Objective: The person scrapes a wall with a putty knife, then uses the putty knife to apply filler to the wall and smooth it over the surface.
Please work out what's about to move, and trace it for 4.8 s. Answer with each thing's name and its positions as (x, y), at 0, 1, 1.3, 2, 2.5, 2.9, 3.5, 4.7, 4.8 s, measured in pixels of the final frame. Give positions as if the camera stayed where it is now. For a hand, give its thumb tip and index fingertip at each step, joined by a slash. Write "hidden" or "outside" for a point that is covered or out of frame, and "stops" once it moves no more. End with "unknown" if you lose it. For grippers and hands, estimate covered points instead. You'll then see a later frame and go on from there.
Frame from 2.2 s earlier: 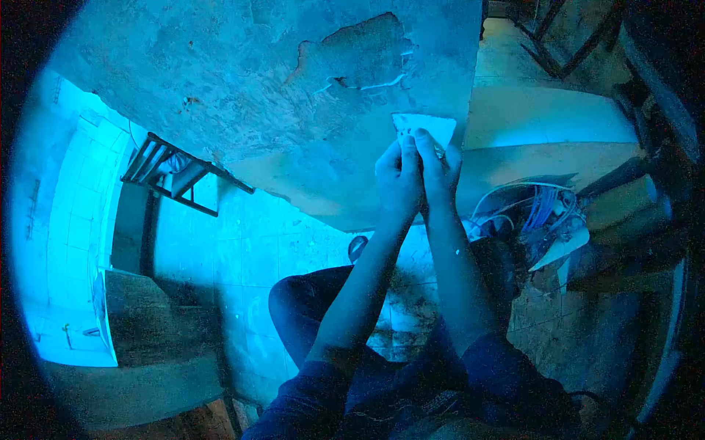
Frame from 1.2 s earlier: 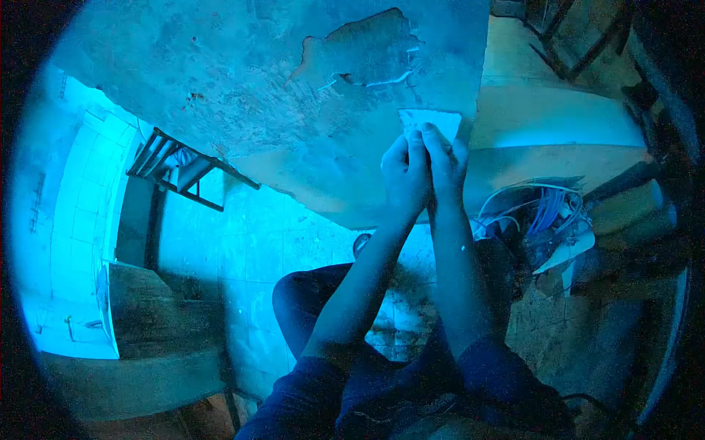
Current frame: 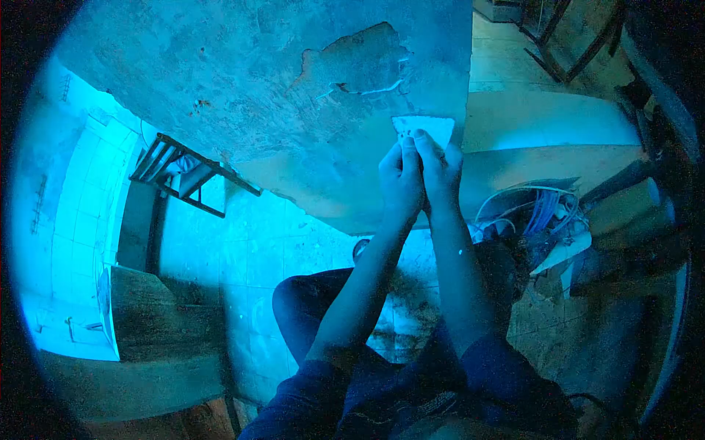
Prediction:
wide metal putty knife: (424, 133) (416, 129) (424, 135) (421, 133) (416, 128) (419, 134) (416, 128) (402, 124) (401, 126)
left hand: (409, 141)/(423, 152) (403, 135)/(411, 149) (408, 142)/(420, 152) (408, 140)/(423, 152) (401, 135)/(411, 151) (406, 142)/(415, 153) (400, 137)/(415, 147) (387, 133)/(398, 145) (386, 136)/(395, 150)
right hand: (422, 134)/(416, 137) (411, 132)/(413, 131) (418, 137)/(418, 136) (419, 134)/(413, 139) (412, 131)/(410, 131) (417, 137)/(414, 135) (411, 131)/(408, 135) (395, 128)/(391, 130) (399, 129)/(394, 130)

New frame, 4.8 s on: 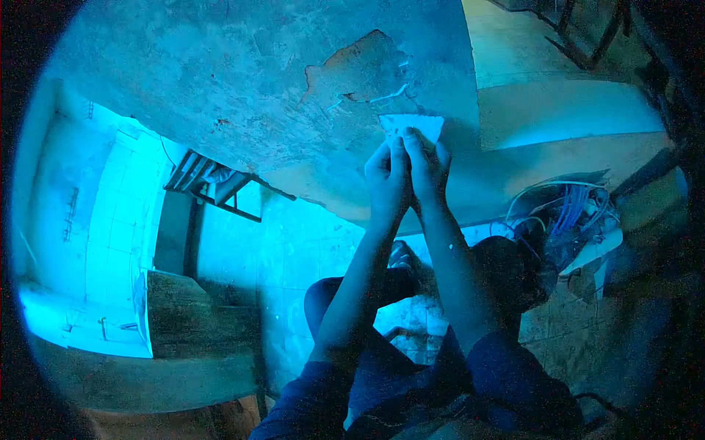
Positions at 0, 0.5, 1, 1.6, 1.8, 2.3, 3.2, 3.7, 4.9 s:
wide metal putty knife: (412, 130) (427, 135) (414, 127) (427, 137) (426, 137) (393, 156) (496, 244) (534, 283) (366, 255)
left hand: (398, 141)/(409, 154) (413, 145)/(426, 159) (399, 140)/(412, 151) (411, 147)/(421, 161) (409, 147)/(422, 157) (370, 182)/(392, 175) (452, 309)/(451, 303) (368, 239)/(376, 241) (364, 251)/(364, 247)
right hand: (410, 133)/(406, 134) (423, 140)/(420, 140) (411, 133)/(407, 134) (421, 139)/(419, 142) (420, 138)/(417, 143) (385, 168)/(383, 171) (557, 316)/(557, 315) (546, 289)/(544, 286) (368, 255)/(368, 254)

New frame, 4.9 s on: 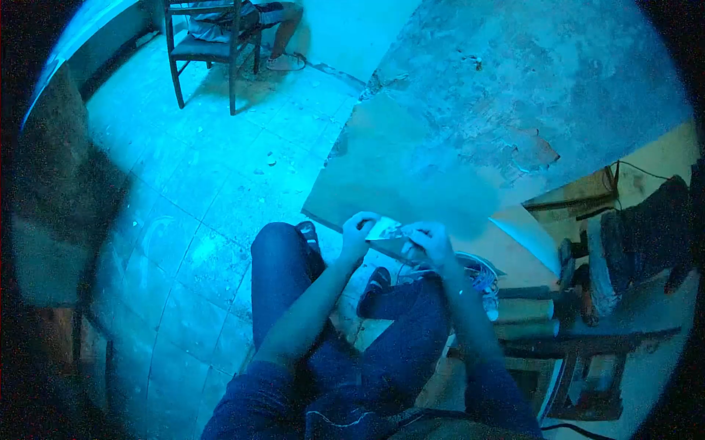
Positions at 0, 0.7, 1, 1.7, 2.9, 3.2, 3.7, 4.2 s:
wide metal putty knife: (389, 231) (439, 185) (404, 204) (433, 101) (426, 94) (423, 98) (407, 87) (425, 98)
left hand: (372, 224)/(378, 221) (376, 228)/(378, 225) (398, 222)/(401, 210) (421, 105)/(431, 108) (406, 98)/(420, 105) (405, 98)/(415, 110) (391, 89)/(399, 98) (405, 95)/(419, 110)
right hand: (413, 234)/(405, 232) (459, 189)/(459, 189) (423, 225)/(420, 221) (432, 102)/(423, 112) (419, 92)/(413, 99) (420, 98)/(411, 106) (399, 85)/(390, 97) (426, 101)/(415, 107)

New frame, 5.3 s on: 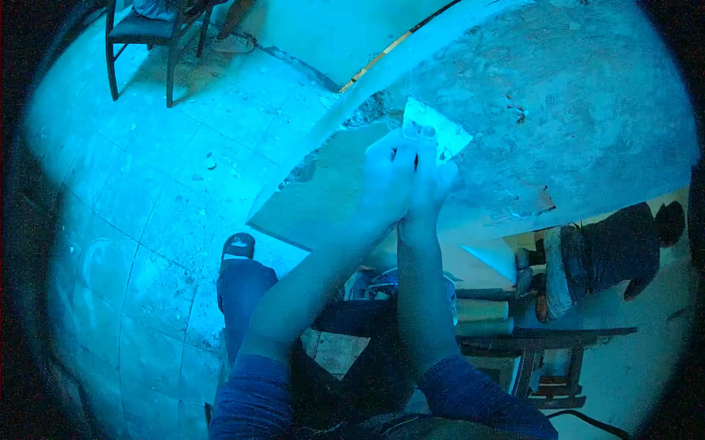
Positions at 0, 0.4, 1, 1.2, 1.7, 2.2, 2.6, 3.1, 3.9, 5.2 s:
wide metal putty knife: (434, 131) (430, 127) (437, 133) (426, 125) (445, 148) (437, 142) (431, 142) (426, 147) (431, 145) (420, 130)
left hand: (416, 145)/(424, 152) (414, 137)/(419, 153) (417, 133)/(422, 149) (408, 131)/(413, 150) (424, 149)/(434, 166) (426, 148)/(433, 161) (418, 143)/(428, 156) (417, 158)/(418, 163) (412, 148)/(423, 164) (401, 128)/(411, 147)
right hand: (431, 136)/(410, 144) (426, 137)/(409, 142) (428, 133)/(413, 135) (421, 127)/(403, 131) (440, 151)/(423, 157) (430, 145)/(416, 155) (431, 144)/(414, 149) (421, 146)/(405, 155) (426, 150)/(408, 157) (416, 133)/(400, 134)

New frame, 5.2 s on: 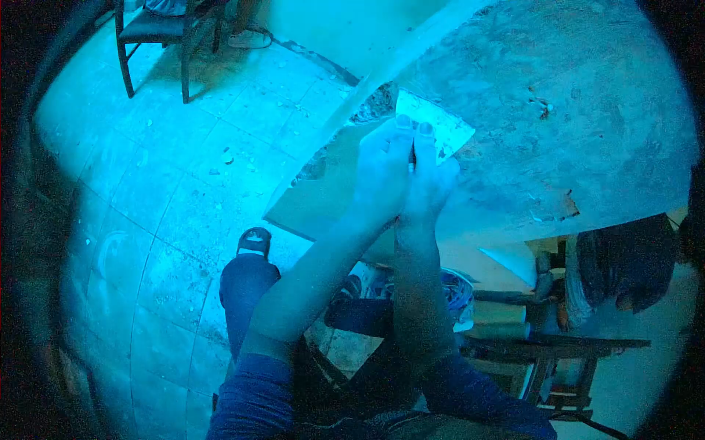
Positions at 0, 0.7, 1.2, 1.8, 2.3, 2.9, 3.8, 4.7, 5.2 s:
wide metal putty knife: (431, 126) (429, 117) (439, 135) (446, 136) (446, 137) (443, 133) stops
left hand: (409, 125)/(421, 145) (410, 115)/(422, 134) (418, 134)/(431, 149) (436, 143)/(443, 153) (432, 133)/(444, 151) (426, 131)/(435, 153) (421, 128)/(435, 141) (414, 131)/(424, 153) (419, 131)/(430, 145)
right hand: (426, 129)/(410, 131) (428, 116)/(410, 122) (436, 139)/(419, 141) (450, 140)/(432, 139) (448, 143)/(432, 139) (444, 142)/(423, 144) (440, 138)/(416, 143) (435, 140)/(416, 149) (416, 144)/(421, 134)

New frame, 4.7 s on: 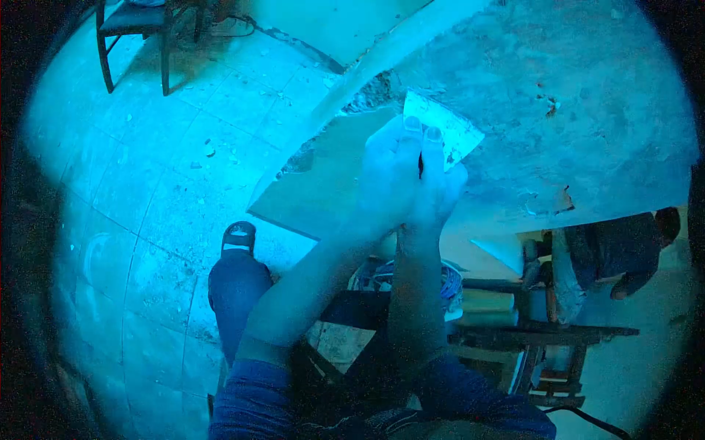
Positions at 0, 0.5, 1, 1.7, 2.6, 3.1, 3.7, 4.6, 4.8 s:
wide metal putty knife: (439, 129) (442, 128) (438, 129) (441, 128) (479, 193) (481, 190) (463, 195) (459, 185) (460, 186)
left hand: (416, 124)/(424, 147) (422, 124)/(431, 138) (415, 119)/(429, 140) (419, 119)/(430, 139) (467, 185)/(469, 196) (466, 183)/(472, 192) (461, 193)/(464, 188) (446, 184)/(458, 193) (443, 182)/(453, 190)
right hand: (436, 133)/(414, 142) (415, 137)/(420, 126) (437, 132)/(416, 136) (438, 130)/(422, 131) (471, 194)/(462, 185) (473, 197)/(471, 184) (460, 195)/(458, 191) (455, 190)/(449, 195) (455, 187)/(449, 191)

